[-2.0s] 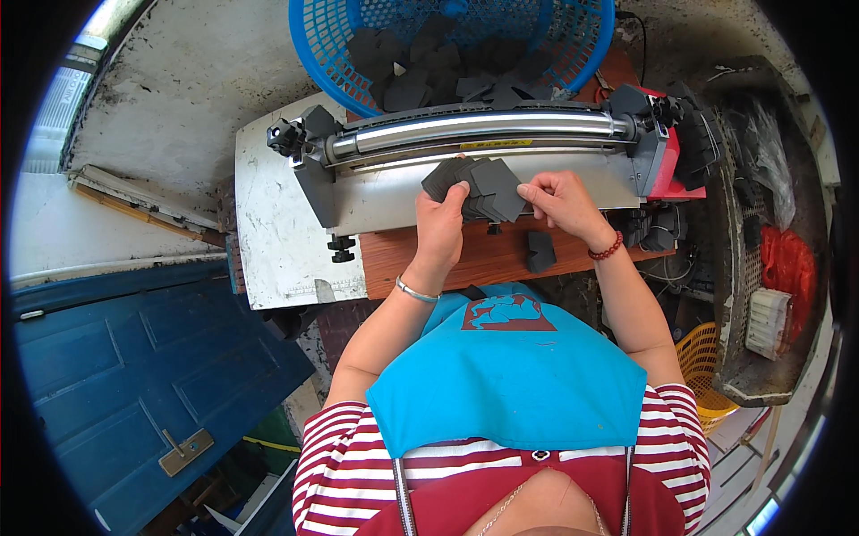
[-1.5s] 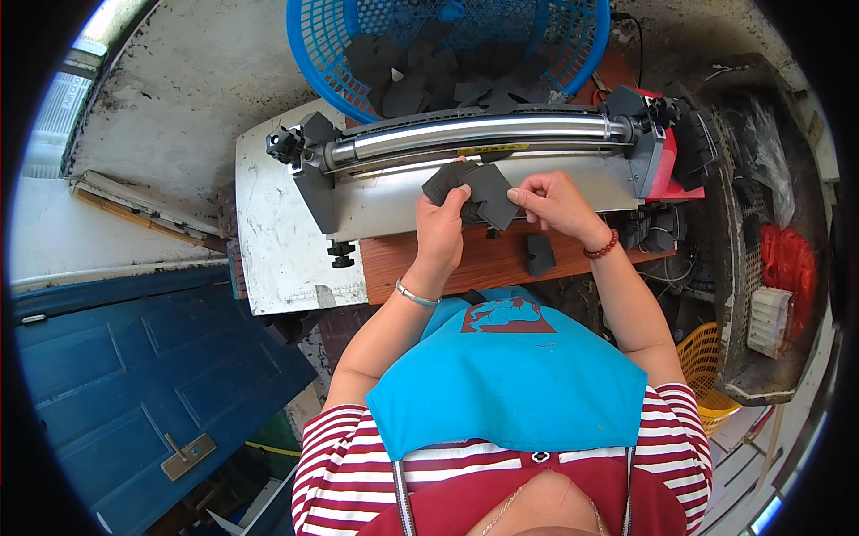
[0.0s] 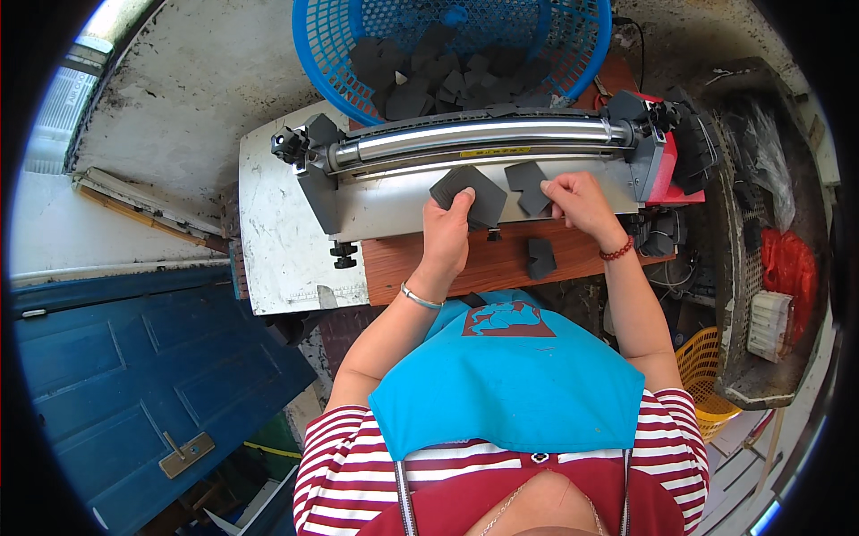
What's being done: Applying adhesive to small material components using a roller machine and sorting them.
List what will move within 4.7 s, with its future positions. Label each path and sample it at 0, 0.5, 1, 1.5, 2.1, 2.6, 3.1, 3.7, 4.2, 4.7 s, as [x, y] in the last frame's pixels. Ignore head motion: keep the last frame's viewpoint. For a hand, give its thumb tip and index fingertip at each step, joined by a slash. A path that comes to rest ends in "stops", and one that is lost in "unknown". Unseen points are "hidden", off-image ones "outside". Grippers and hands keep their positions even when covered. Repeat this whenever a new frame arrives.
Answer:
stack of dark gray cut pieces: [470, 193] [485, 193] [480, 192] [485, 191] [482, 193] [480, 190] [496, 188] [494, 185] [498, 186] [506, 187]
left hand: [469, 189]/[478, 184] [481, 190]/[491, 183] [481, 186]/[491, 184] [482, 188]/[488, 182] [478, 186]/[486, 175] [483, 184]/[494, 173] [474, 180]/[494, 182] [469, 184]/[483, 193] stops
right hand: [541, 183]/[550, 205] [521, 192]/[528, 213] [533, 186]/[539, 209] [525, 170]/[537, 193] [518, 186]/[529, 210] [502, 197]/[511, 213] [529, 188]/[531, 206] [548, 173]/[558, 187] [524, 192]/[528, 208] [538, 190]/[540, 210]

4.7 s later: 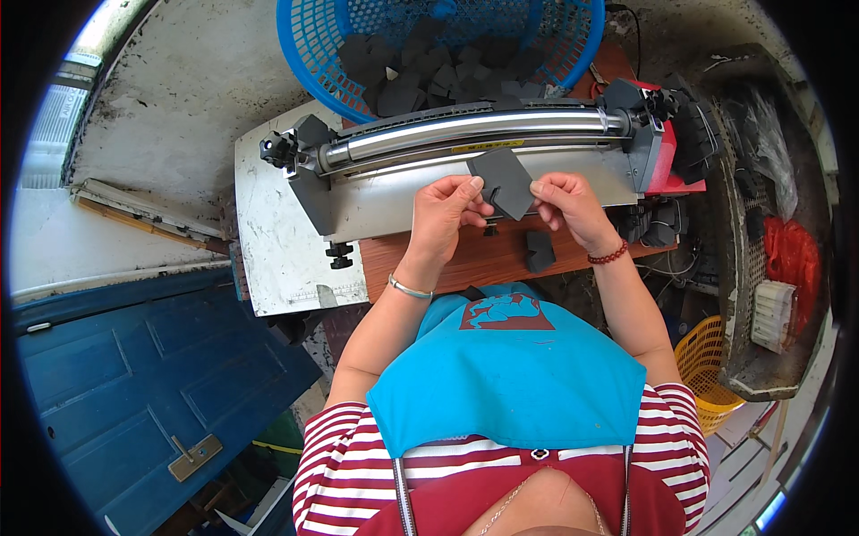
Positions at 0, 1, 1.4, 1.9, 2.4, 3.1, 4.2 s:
left hand: [473, 180]/[478, 186] [475, 189]/[480, 189] [489, 198]/[490, 211] [479, 202]/[485, 209] [479, 200]/[484, 209] [478, 192]/[479, 205] [530, 266]/[529, 266]
right hand: [534, 184]/[536, 205] [519, 187]/[521, 205] [523, 187]/[523, 206] [539, 178]/[549, 201] [515, 194]/[525, 212] [521, 159]/[529, 181] [541, 259]/[556, 252]

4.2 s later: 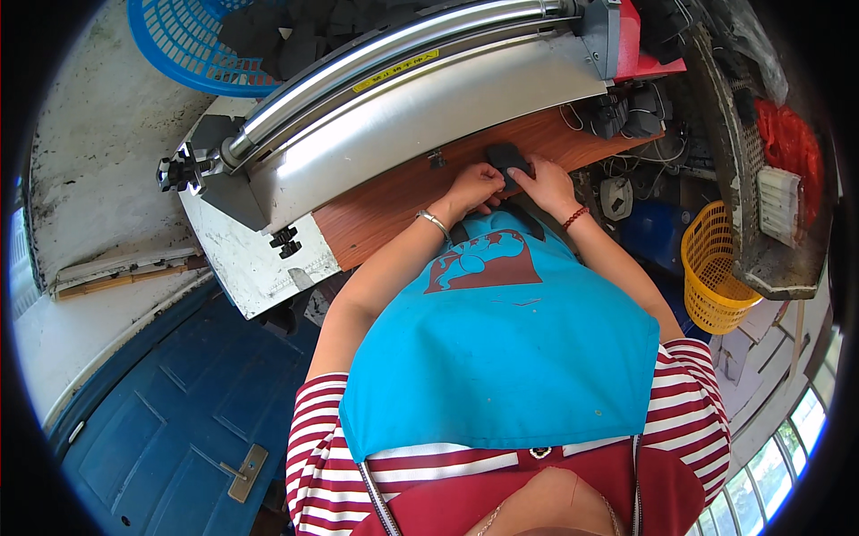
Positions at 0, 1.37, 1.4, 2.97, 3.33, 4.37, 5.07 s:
stack of dark gray cut pieces: [507, 162] [515, 169] [515, 169] [488, 139] [445, 139] [378, 133] [377, 125]
left hand: [501, 183]/[501, 182] [502, 176]/[501, 170] [507, 173]/[508, 173] [489, 138]/[485, 123] [451, 135]/[458, 119] [389, 128]/[391, 109] [387, 124]/[385, 102]
right hand: [512, 173]/[527, 160] [521, 165]/[510, 168] [524, 164]/[511, 168] [511, 158]/[507, 137] [511, 130]/[506, 123] [438, 92]/[461, 111] [433, 101]/[457, 120]

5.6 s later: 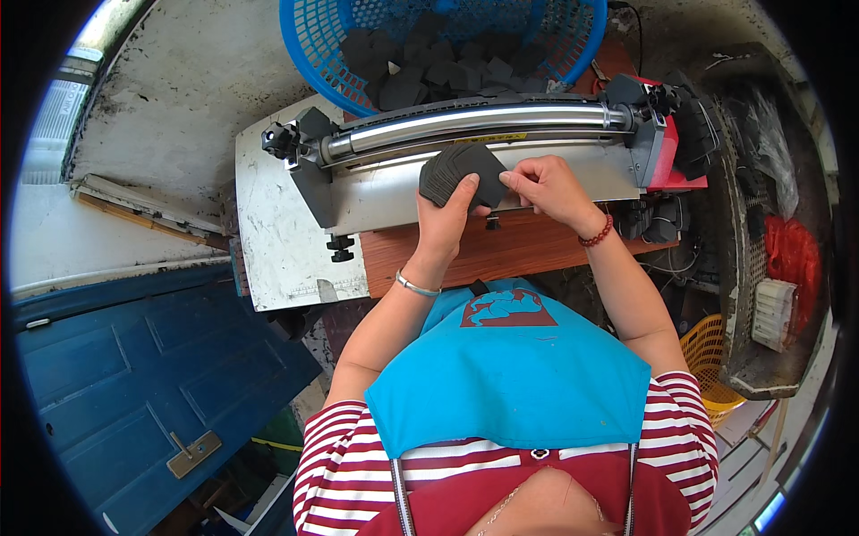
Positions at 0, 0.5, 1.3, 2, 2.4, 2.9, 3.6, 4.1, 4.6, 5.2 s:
right hand: [505, 172]/[517, 193] [518, 160]/[528, 181] [510, 175]/[516, 193] [516, 163]/[525, 186] [521, 174]/[531, 197] [529, 158]/[540, 181] [501, 177]/[512, 199] [517, 175]/[527, 200] [522, 160]/[531, 186] [510, 179]/[524, 205]

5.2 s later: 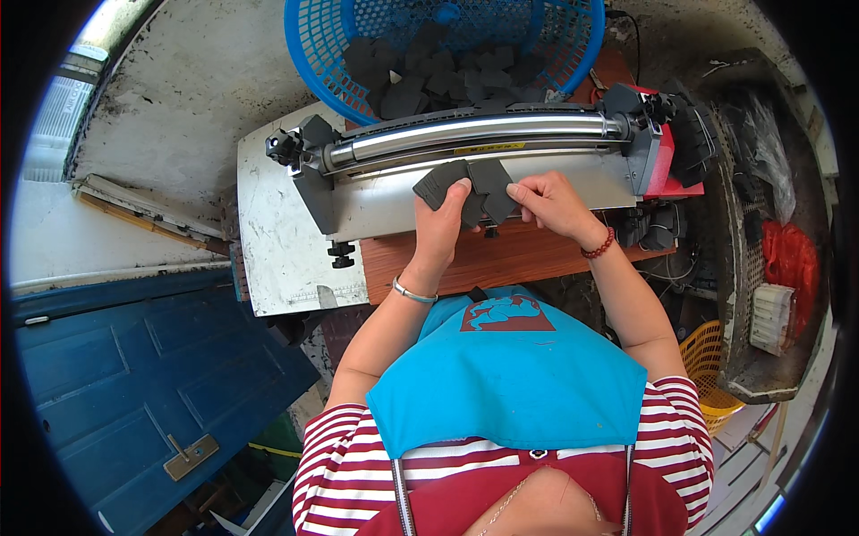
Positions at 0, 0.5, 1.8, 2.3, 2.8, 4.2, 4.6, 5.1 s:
stack of dark gray cut pieces: [464, 189] [466, 194] [447, 194] [449, 194] [460, 200] [477, 190] stops
right hand: [509, 188]/[522, 213] [518, 188]/[531, 214] [488, 222]/[492, 195] [506, 221]/[503, 203] [522, 185]/[526, 172] [528, 162]/[540, 183] [518, 187]/[528, 206] [526, 188]/[536, 207]

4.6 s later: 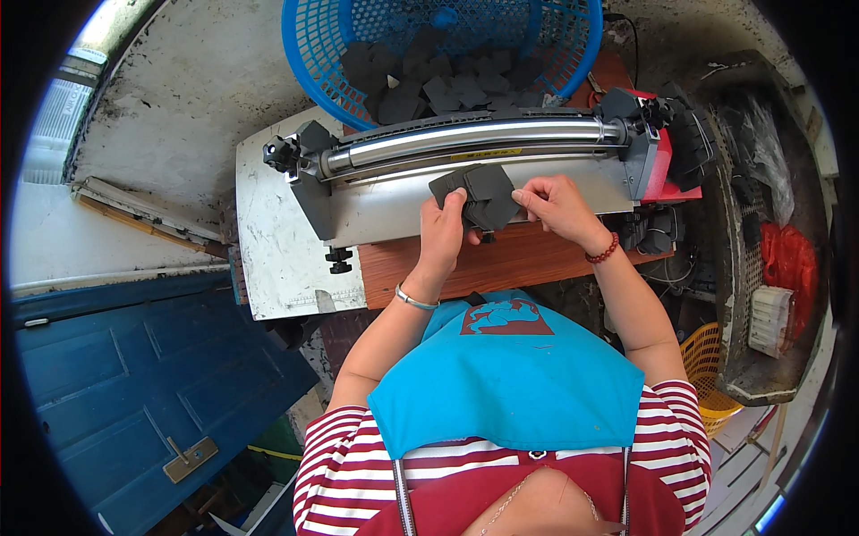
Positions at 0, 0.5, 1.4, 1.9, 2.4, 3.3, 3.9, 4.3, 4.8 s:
left hand: [461, 190]/[479, 193] [463, 189]/[470, 187] [476, 185]/[480, 186] [465, 185]/[477, 188] [458, 183]/[473, 191] [463, 180]/[476, 184] [464, 180]/[479, 184] [469, 182]/[482, 182] [477, 186]/[497, 187]
right hand: [515, 193]/[525, 211] [523, 194]/[533, 212] [516, 180]/[530, 200] [507, 193]/[517, 210] [536, 173]/[544, 193] [509, 188]/[520, 208] [512, 180]/[524, 201] [511, 187]/[523, 207] [506, 181]/[516, 202]

